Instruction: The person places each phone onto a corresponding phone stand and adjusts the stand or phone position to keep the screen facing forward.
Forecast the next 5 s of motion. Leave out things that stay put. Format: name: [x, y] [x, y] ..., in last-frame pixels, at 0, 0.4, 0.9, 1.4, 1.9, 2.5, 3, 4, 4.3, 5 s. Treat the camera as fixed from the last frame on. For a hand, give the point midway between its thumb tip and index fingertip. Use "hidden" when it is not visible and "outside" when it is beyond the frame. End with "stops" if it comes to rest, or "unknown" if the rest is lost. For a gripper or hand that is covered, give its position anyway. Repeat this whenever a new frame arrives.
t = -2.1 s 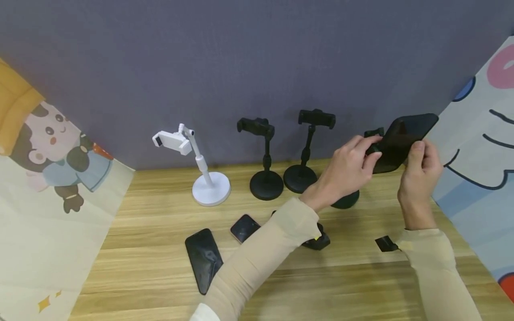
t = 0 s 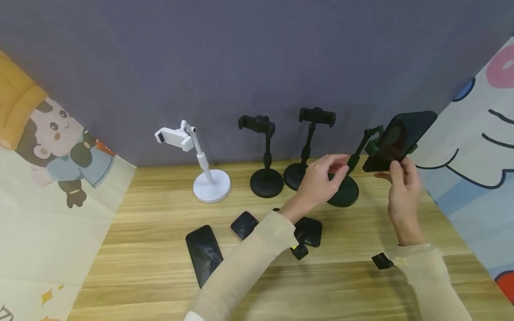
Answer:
left hand: [352, 162] [334, 180] [323, 191] [314, 191] [312, 187] [312, 187] [310, 188] [311, 190] [312, 190] [313, 195]
right hand: [397, 158] [389, 166] [374, 175] [349, 179] [336, 175] [336, 154] [337, 129] [329, 112] [329, 112] [330, 116]

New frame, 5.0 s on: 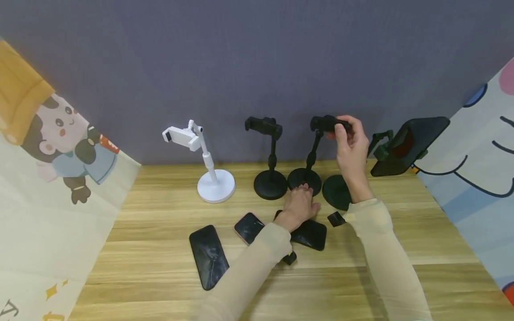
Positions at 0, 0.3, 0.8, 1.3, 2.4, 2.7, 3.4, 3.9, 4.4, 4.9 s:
black phone stand: [313, 155] [313, 159] [314, 165] stops
left hand: [318, 197] [318, 207] [321, 214] [320, 214] [318, 216] [318, 219] [313, 229] [305, 231] [291, 229] [283, 228]
right hand: [341, 119] [343, 124] [344, 132] [345, 134] [346, 133] [343, 141] [333, 160] [324, 174] [317, 184] [302, 197]

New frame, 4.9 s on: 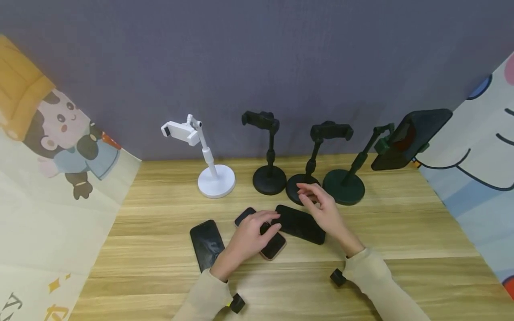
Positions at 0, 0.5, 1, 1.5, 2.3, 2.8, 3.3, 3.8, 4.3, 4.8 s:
black smartphone: [300, 224] [300, 224] [292, 219] [290, 218] [290, 219] [289, 218] [292, 210] [295, 206] [296, 202] [297, 197]
left hand: [282, 222] [276, 219] [276, 219] [276, 219] [278, 220] [282, 222] [278, 215] [279, 215] [281, 213] [285, 211]
right hand: [302, 192] [292, 202] [286, 214] [284, 219] [285, 219] [283, 220] [286, 210] [293, 200] [295, 196] [297, 193]

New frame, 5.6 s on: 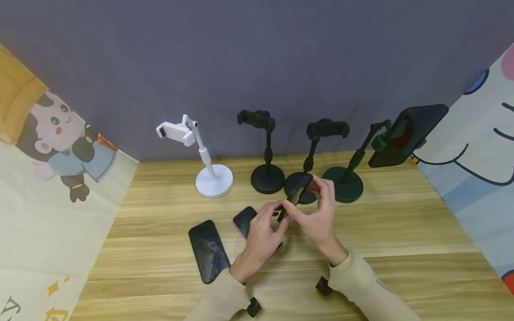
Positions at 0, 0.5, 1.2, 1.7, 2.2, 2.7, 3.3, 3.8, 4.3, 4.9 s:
black smartphone: [295, 196] [295, 197] [294, 197] [296, 198] [300, 196] [312, 194] [317, 200] [317, 202] [317, 204] [314, 206]
left hand: [290, 211] [290, 212] [289, 213] [290, 213] [295, 214] [295, 213] [297, 197] [303, 169] [309, 141] [324, 126]
right hand: [300, 188] [300, 189] [298, 187] [298, 188] [304, 186] [319, 181] [324, 188] [324, 192] [322, 194] [319, 196]

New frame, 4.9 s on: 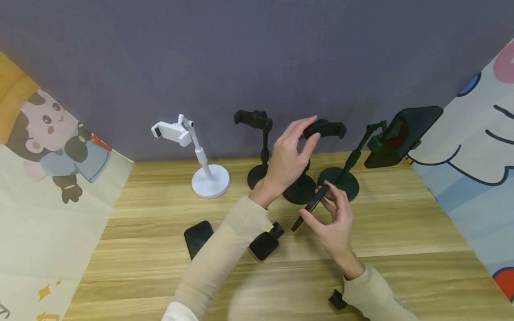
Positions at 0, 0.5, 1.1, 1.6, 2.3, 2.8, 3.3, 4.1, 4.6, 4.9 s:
black smartphone: [311, 206] [310, 206] [324, 178] [335, 157] [331, 138] [329, 135] [330, 132] [331, 129] stops
right hand: [315, 196] [315, 195] [331, 169] [340, 147] [336, 125] [335, 118] [334, 114] [336, 107] stops

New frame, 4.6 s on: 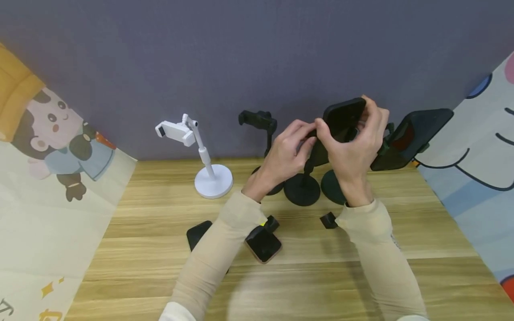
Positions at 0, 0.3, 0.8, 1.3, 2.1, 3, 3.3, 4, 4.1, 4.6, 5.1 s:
right hand: [343, 105] [343, 106] [343, 105] [342, 105] [342, 105] [351, 114] [354, 123] [355, 128] [353, 129] stops

